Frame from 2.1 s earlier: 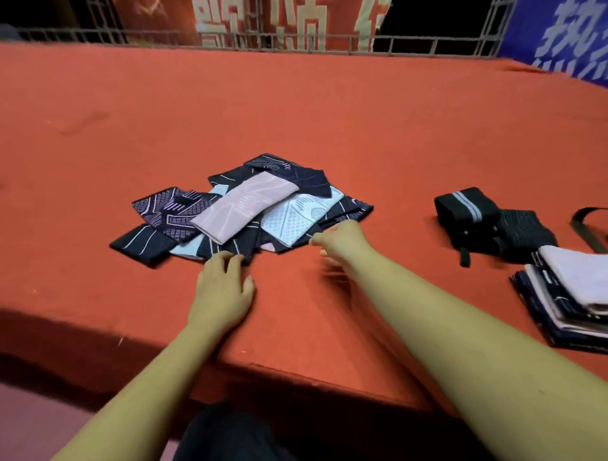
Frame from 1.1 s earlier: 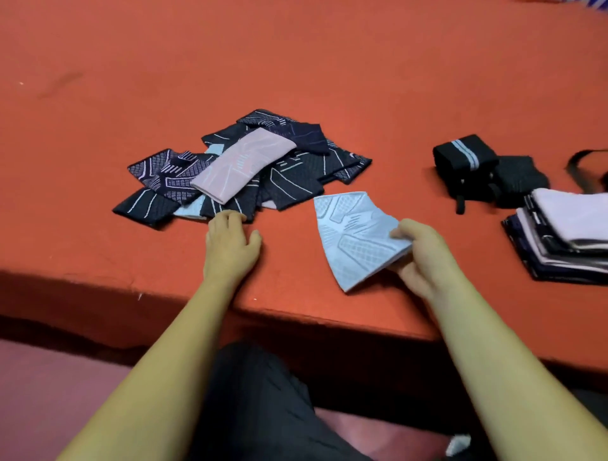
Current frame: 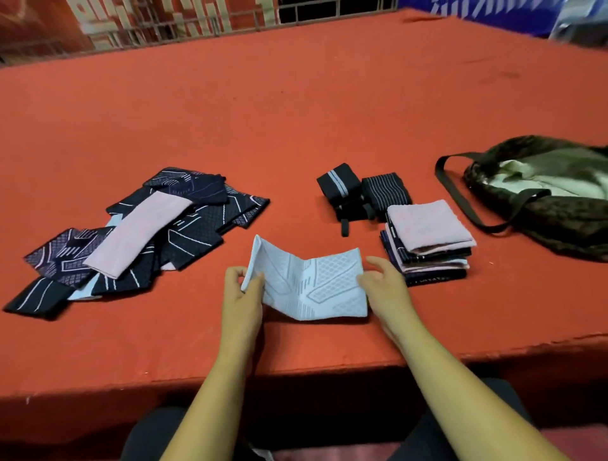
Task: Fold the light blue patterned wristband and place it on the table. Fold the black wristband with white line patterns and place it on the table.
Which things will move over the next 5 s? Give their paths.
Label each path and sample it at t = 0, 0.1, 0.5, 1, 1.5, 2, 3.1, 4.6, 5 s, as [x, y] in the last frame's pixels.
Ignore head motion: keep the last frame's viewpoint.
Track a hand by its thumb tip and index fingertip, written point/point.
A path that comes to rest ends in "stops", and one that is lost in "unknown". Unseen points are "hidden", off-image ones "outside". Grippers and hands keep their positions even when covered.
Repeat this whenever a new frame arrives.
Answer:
light blue patterned wristband: [306, 285] [311, 286] [336, 283] [350, 301] [439, 314] [444, 307] stops
black wristband with white lines: [188, 240] [188, 240] [188, 240] [188, 240] [188, 240] [188, 240] [188, 236] [263, 310] [278, 308]
left hand: [260, 277]/[256, 280] [276, 279]/[273, 277] [343, 312]/[337, 275] [328, 284]/[318, 267] [409, 305]/[399, 281] [345, 278]/[343, 275] [160, 271]/[137, 252] [223, 295]/[213, 304] [252, 288]/[249, 288]
right hand: [360, 278]/[360, 262] [361, 285]/[362, 267] [351, 274]/[354, 288] [379, 283]/[380, 276] [477, 303]/[478, 292] [440, 273]/[437, 269] [200, 242]/[210, 238] [328, 273]/[325, 285] [329, 288]/[313, 287]

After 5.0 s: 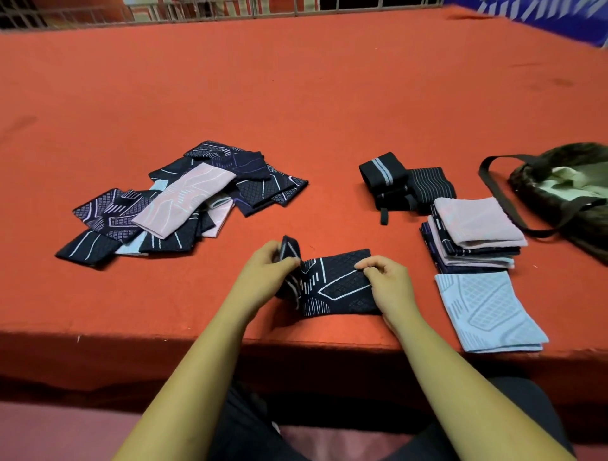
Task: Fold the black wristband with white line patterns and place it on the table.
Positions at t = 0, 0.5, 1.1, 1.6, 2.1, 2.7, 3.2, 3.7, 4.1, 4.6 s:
black wristband with white lines: [325, 281] [347, 282] [355, 275] [372, 262] [380, 230] [372, 234] stops
black wristband with white lines: [259, 189] [259, 189] [259, 189] [259, 189] [259, 189] [259, 189] [257, 187] [258, 202] [275, 243] [284, 262]
left hand: [297, 260]/[294, 260] [317, 261]/[318, 258] [337, 253]/[334, 241] [357, 268]/[357, 261] [359, 229]/[360, 223] [267, 217]/[267, 212] [250, 193]/[248, 207] [258, 213]/[262, 218] [256, 237]/[271, 233] [247, 269]/[251, 253]
right hand: [369, 271]/[354, 268] [365, 260]/[367, 275] [382, 251]/[378, 261] [400, 247]/[395, 240] [408, 228]/[408, 220] [341, 199]/[339, 201] [270, 190]/[269, 200] [267, 195]/[275, 196] [288, 240]/[296, 236] [328, 250]/[335, 257]

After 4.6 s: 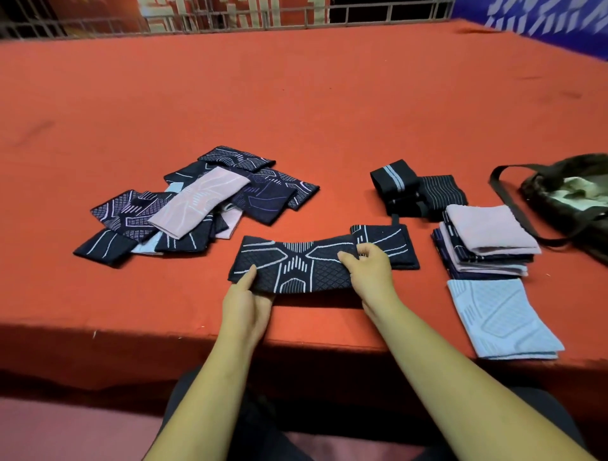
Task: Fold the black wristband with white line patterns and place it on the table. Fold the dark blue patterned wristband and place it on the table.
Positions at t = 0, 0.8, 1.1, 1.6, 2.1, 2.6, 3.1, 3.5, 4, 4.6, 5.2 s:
black wristband with white lines: [296, 264] [322, 275] [333, 277] [324, 284] [341, 300] [350, 289] [371, 262] [387, 234] stops
left hand: [260, 270]/[264, 255] [296, 275]/[305, 265] [311, 271]/[301, 256] [309, 267]/[309, 258] [323, 270]/[311, 273] [329, 265]/[335, 264] [356, 258]/[350, 253] [364, 228]/[369, 223] [366, 238]/[365, 231] [253, 216]/[251, 218] [273, 225]/[267, 225]
right hand: [340, 253]/[347, 260] [337, 274]/[341, 282] [352, 283]/[361, 283] [339, 276]/[348, 275] [360, 267]/[367, 281] [378, 261]/[383, 263] [400, 238]/[398, 243] [410, 221]/[412, 216] [408, 236]/[410, 228] [292, 210]/[294, 216] [284, 208]/[283, 211]

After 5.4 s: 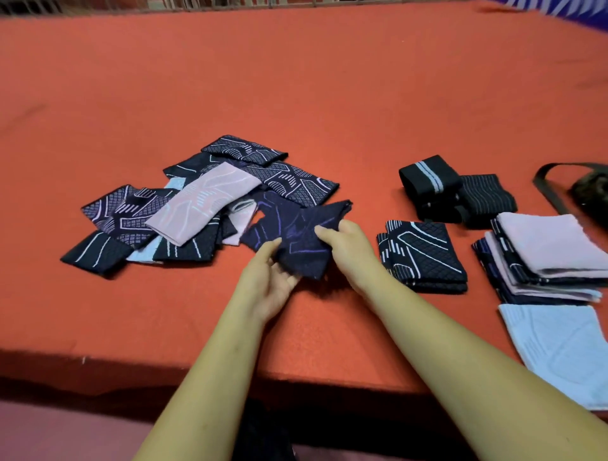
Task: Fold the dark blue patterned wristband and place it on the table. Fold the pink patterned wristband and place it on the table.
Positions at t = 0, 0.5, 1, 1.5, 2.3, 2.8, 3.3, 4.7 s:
dark blue patterned wristband: [296, 233] [320, 288] [355, 315] [360, 310] [403, 291] [429, 241] [425, 246] [425, 246]
pink patterned wristband: [203, 202] [203, 202] [203, 202] [203, 202] [203, 202] [203, 202] [203, 202] [216, 220]
left hand: [288, 243]/[296, 236] [272, 282]/[276, 263] [359, 342]/[338, 278] [361, 328]/[342, 287] [372, 261]/[378, 266] [406, 244]/[395, 231] [322, 240]/[322, 238] [199, 247]/[214, 243]
right hand: [311, 230]/[305, 231] [369, 283]/[374, 289] [378, 287]/[367, 301] [383, 289]/[382, 299] [427, 253]/[430, 256] [461, 236]/[457, 226] [424, 217]/[420, 207] [225, 219]/[223, 218]

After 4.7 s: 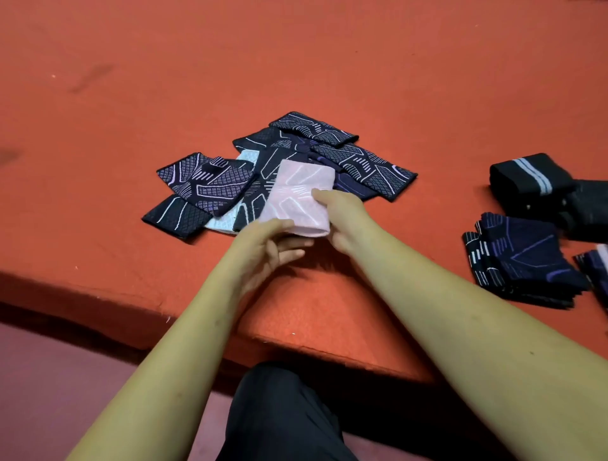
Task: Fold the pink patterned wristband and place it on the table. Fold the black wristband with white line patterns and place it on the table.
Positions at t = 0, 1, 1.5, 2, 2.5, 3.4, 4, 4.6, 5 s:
pink patterned wristband: [298, 197] [403, 276] [427, 282] [432, 282] [446, 283] [529, 355] outside outside outside
left hand: [289, 222]/[302, 220] [347, 263]/[353, 243] [418, 298]/[427, 262] [411, 290]/[424, 266] [431, 297]/[414, 260] [505, 320]/[482, 327] outside outside outside
right hand: [309, 196]/[304, 196] [466, 266]/[463, 273] [471, 293]/[467, 286] [468, 270]/[445, 292] [467, 284]/[473, 302] [569, 316]/[574, 343] outside outside outside

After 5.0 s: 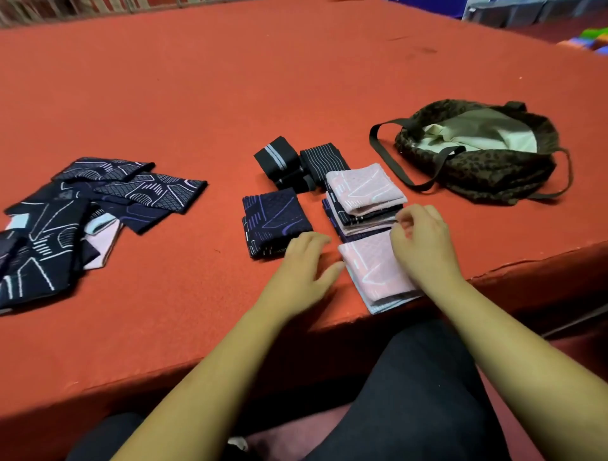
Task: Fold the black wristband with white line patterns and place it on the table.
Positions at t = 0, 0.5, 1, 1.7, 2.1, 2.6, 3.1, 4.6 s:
black wristband with white lines: [43, 247] [43, 247] [51, 245] [159, 264] [202, 290] [216, 286] [207, 291] [282, 220]
left hand: [343, 265]/[331, 243] [76, 271]/[80, 264] [35, 283]/[38, 285] [101, 281]/[107, 264] [153, 298]/[153, 273] [203, 309]/[219, 293] [167, 289]/[162, 270] [255, 209]/[252, 205]
right hand: [401, 229]/[398, 222] [187, 243]/[187, 241] [64, 277]/[92, 276] [176, 256]/[173, 249] [237, 266]/[233, 276] [222, 262]/[234, 273] [217, 287]/[217, 280] [303, 194]/[312, 224]

